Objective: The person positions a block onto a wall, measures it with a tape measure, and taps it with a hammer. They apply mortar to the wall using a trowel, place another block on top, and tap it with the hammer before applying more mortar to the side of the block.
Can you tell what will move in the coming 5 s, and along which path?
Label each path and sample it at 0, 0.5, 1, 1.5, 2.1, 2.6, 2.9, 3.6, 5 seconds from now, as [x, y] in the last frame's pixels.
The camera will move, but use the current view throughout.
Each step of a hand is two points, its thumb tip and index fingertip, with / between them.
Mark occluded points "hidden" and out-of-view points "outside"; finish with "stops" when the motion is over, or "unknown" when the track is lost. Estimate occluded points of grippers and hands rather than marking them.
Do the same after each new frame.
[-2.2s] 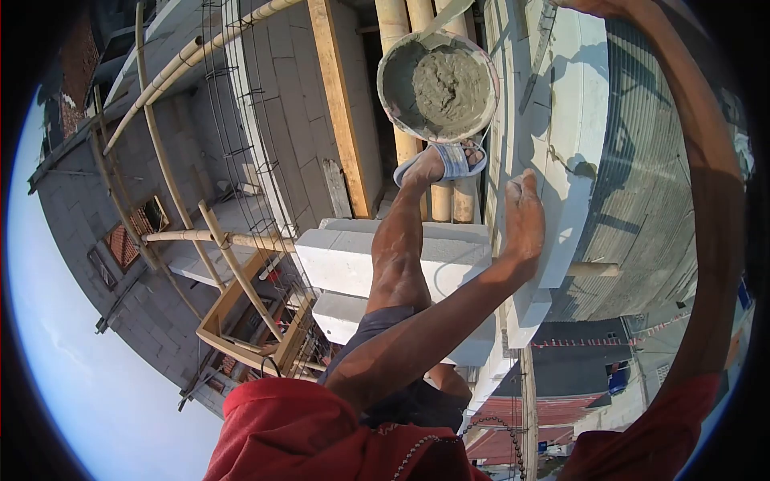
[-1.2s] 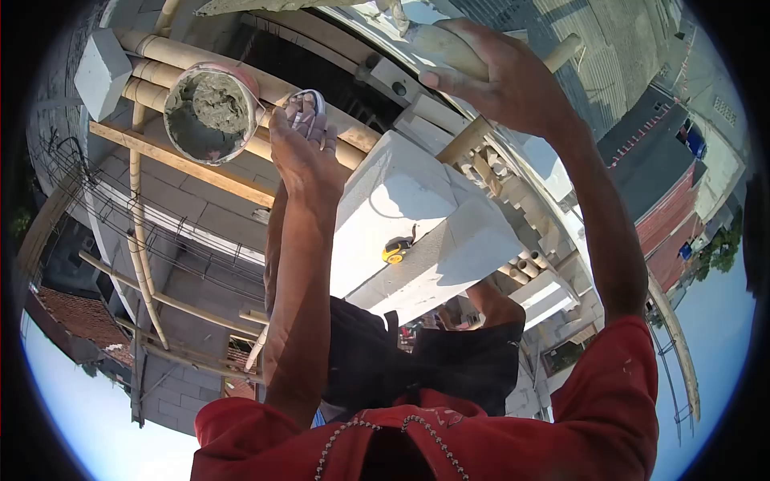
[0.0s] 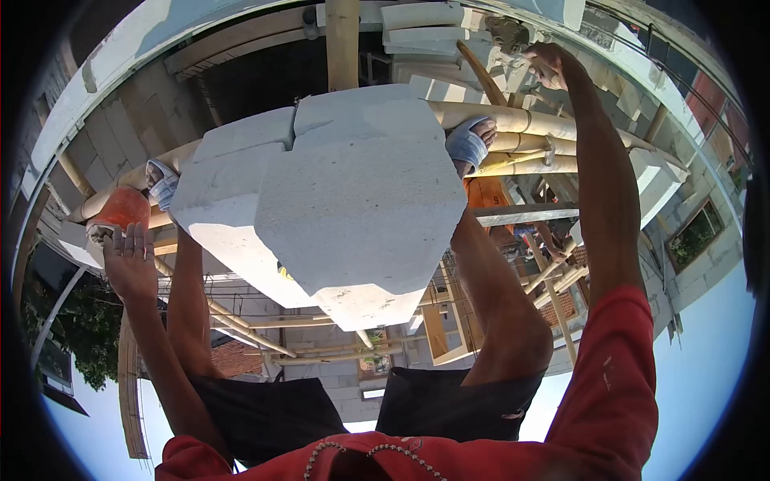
wooden-handled trowel: [510, 42] [494, 22] [423, 7] [418, 8] [441, 12] [463, 49] [334, 85] [124, 248] [124, 248]
left hand: [104, 235]/[120, 227] [103, 234]/[119, 227] [102, 242]/[120, 230] [103, 239]/[120, 226] [108, 236]/[126, 223] [103, 242]/[122, 228] [117, 262]/[137, 247] [121, 249]/[141, 237] [204, 404]/[161, 383]
right hand: [522, 50]/[528, 59] [502, 30]/[505, 39] [417, 11]/[429, 26] [432, 25]/[438, 35] [449, 23]/[461, 42] [492, 81]/[500, 87] [267, 326]/[367, 178] [115, 322]/[106, 301] [315, 257]/[390, 234]

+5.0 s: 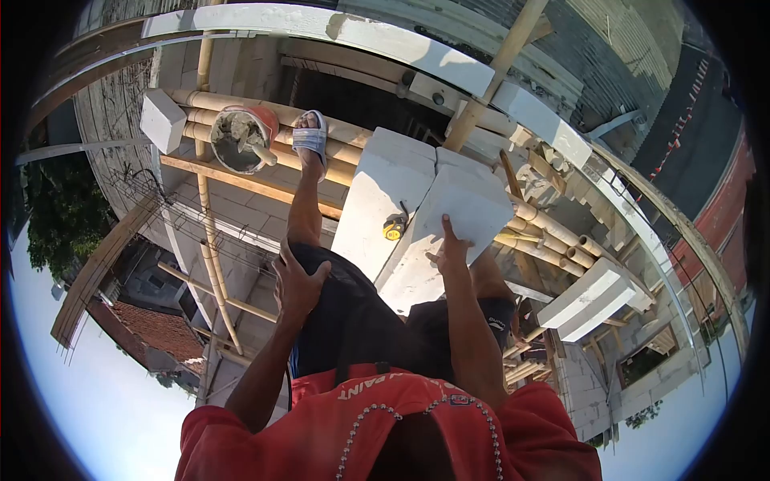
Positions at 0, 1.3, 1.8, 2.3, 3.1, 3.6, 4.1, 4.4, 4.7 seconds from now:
yellow-handled claw hammer: [522, 237] [522, 237] [522, 237] [522, 237] [522, 237] [522, 237] [521, 239] [531, 250] [543, 263]
left hand: [325, 266]/[279, 241] [277, 315]/[273, 278] unknown

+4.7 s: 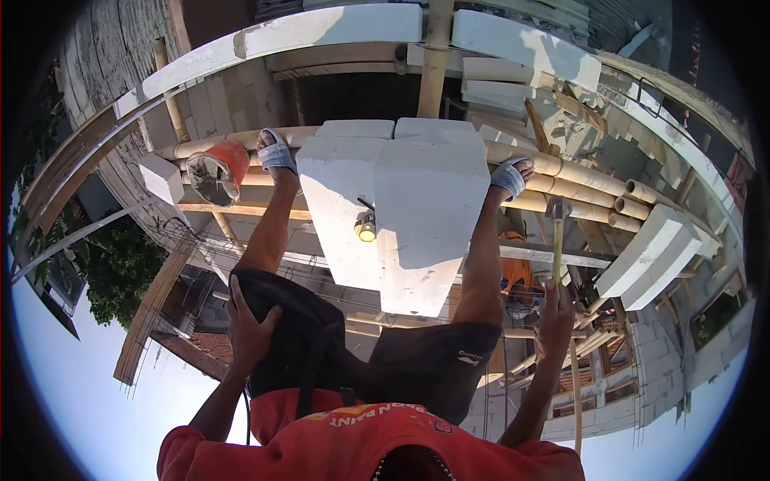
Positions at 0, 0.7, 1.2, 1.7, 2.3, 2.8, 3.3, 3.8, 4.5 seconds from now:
yellow-handled claw hammer: [558, 240] [406, 279] [395, 274] [392, 254] [397, 267] [404, 259] [389, 264] [427, 266] [429, 272]
left hand: [277, 310]/[231, 275] [252, 312]/[213, 279] [192, 206]/[191, 207] [194, 164]/[193, 151] [200, 159]/[200, 147] [198, 162]/[197, 149] [191, 159]/[197, 152] [191, 158]/[197, 151] [198, 156]/[203, 148]
right hand: [552, 281]/[544, 285] [400, 324]/[422, 302] [378, 303]/[402, 299] [375, 292]/[399, 280] [372, 303]/[397, 294] [385, 307]/[406, 295] [364, 302]/[387, 294] [406, 312]/[427, 302] [402, 316]/[425, 307]

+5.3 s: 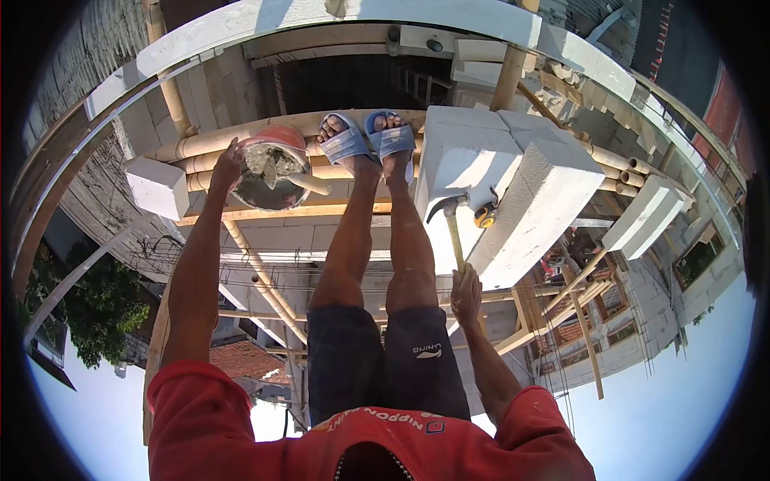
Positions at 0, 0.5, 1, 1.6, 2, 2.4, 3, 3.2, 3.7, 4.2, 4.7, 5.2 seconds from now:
orange mortar bucket: [271, 170] [271, 170] [271, 170] [271, 170] [257, 180] [245, 187] [191, 193] [196, 185] [189, 193] [187, 194] stops
yellow-handled claw hammer: [454, 231] [455, 222] [459, 210] [452, 213] [443, 213] stops
left hand: [242, 148]/[238, 138] [234, 174]/[221, 167] [260, 228]/[261, 222] [288, 154]/[297, 157] [240, 213]/[253, 211] [219, 221]/[231, 220] [181, 227]/[184, 227] [185, 226]/[186, 224] [192, 238]/[188, 230] [203, 242]/[197, 229] [197, 236]/[197, 233] [175, 229]/[181, 229]
right hand: [457, 274]/[466, 267] [455, 252]/[462, 249] [457, 235]/[460, 229] [457, 250]/[461, 243] [446, 282]/[452, 273] [483, 273]/[488, 264] [507, 255]/[507, 245] [497, 250]/[498, 240] [488, 239]/[490, 228] [312, 261]/[336, 243] [272, 256]/[304, 239] [249, 273]/[269, 260]

